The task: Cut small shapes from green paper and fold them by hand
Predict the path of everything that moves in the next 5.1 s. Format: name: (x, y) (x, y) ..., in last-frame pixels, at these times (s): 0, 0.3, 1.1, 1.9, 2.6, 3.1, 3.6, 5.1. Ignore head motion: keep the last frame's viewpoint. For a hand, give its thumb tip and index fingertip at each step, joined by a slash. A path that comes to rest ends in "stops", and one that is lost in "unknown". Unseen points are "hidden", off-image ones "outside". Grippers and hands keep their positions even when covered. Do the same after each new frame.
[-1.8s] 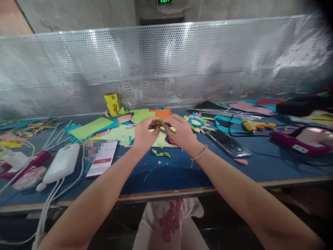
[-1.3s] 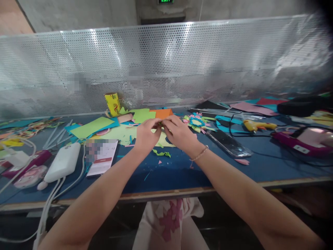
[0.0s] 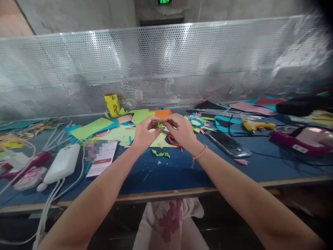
left hand: (163, 127)/(161, 122) (161, 125)/(159, 122) (160, 122)/(159, 124) (164, 128)/(160, 127) (161, 135)/(155, 126) (160, 127)/(157, 124) (163, 127)/(160, 125) (163, 130)/(161, 128)
right hand: (166, 123)/(162, 123) (163, 125)/(161, 123) (163, 123)/(161, 123) (162, 127)/(162, 127) (160, 132)/(159, 132) (162, 126)/(163, 128) (162, 125)/(163, 128) (161, 127)/(162, 130)

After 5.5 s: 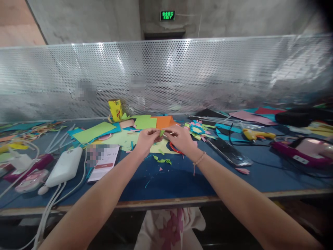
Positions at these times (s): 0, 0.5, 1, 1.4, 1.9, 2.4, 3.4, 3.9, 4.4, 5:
right hand: (165, 133)/(161, 132) (167, 133)/(162, 134) (169, 138)/(162, 138) (170, 134)/(164, 135) (165, 130)/(164, 133) (165, 131)/(166, 129) (165, 130)/(166, 132) stops

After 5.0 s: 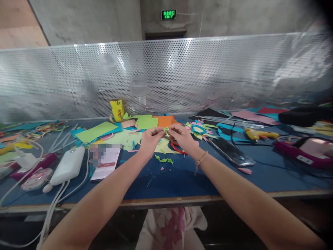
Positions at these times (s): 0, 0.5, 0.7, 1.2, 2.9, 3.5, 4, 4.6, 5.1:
left hand: (166, 132)/(165, 130) (165, 131)/(166, 131) (166, 131)/(165, 131) (166, 130)/(166, 132) (149, 136)/(142, 134) (163, 136)/(166, 127) (165, 133)/(164, 131) (165, 134)/(159, 127) (165, 133)/(158, 127)

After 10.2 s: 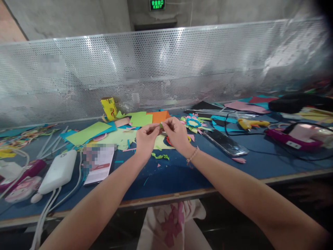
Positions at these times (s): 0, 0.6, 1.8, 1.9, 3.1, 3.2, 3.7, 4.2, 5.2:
small green paper piece: (161, 126) (160, 125) (159, 127) (159, 127) (158, 127) (157, 127) (149, 125) (144, 123) (147, 120)
red-handled scissors: (169, 140) (169, 140) (169, 140) (169, 140) (169, 140) (169, 140) (170, 138) (174, 128) (165, 129)
left hand: (160, 127)/(162, 125) (158, 126)/(159, 125) (159, 127)/(156, 126) (157, 126)/(156, 127) (158, 128)/(155, 125) (158, 127)/(155, 126) (151, 123)/(149, 124) (145, 121)/(143, 122) (146, 121)/(144, 122)
right hand: (163, 124)/(165, 126) (162, 122)/(160, 123) (161, 126)/(159, 126) (162, 127)/(159, 127) (161, 129)/(161, 129) (161, 129)/(161, 130) (174, 141)/(177, 138) (166, 131)/(170, 130) (160, 135)/(167, 130)

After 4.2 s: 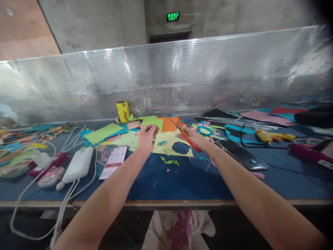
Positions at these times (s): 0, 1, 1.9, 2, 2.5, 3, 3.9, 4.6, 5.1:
small green paper piece: (156, 127) (159, 125) (159, 125) (159, 125) (159, 128) (166, 132) (168, 133) (169, 133) (171, 132)
red-handled scissors: (185, 135) (177, 135) (176, 135) (176, 135) (182, 134) (183, 144) (183, 144) hidden hidden
left hand: (157, 126)/(155, 126) (158, 126)/(156, 126) (159, 126)/(157, 125) (158, 126)/(156, 125) (159, 127)/(157, 127) (167, 132)/(164, 131) (169, 133)/(167, 132) (169, 132)/(167, 131) (171, 134)/(170, 131)
right hand: (176, 137)/(180, 136) (171, 140)/(178, 136) (171, 140)/(183, 138) (171, 139)/(184, 138) (176, 136)/(184, 137) (175, 135)/(174, 129) (172, 135)/(167, 135) (172, 135)/(169, 135) (172, 133)/(171, 135)

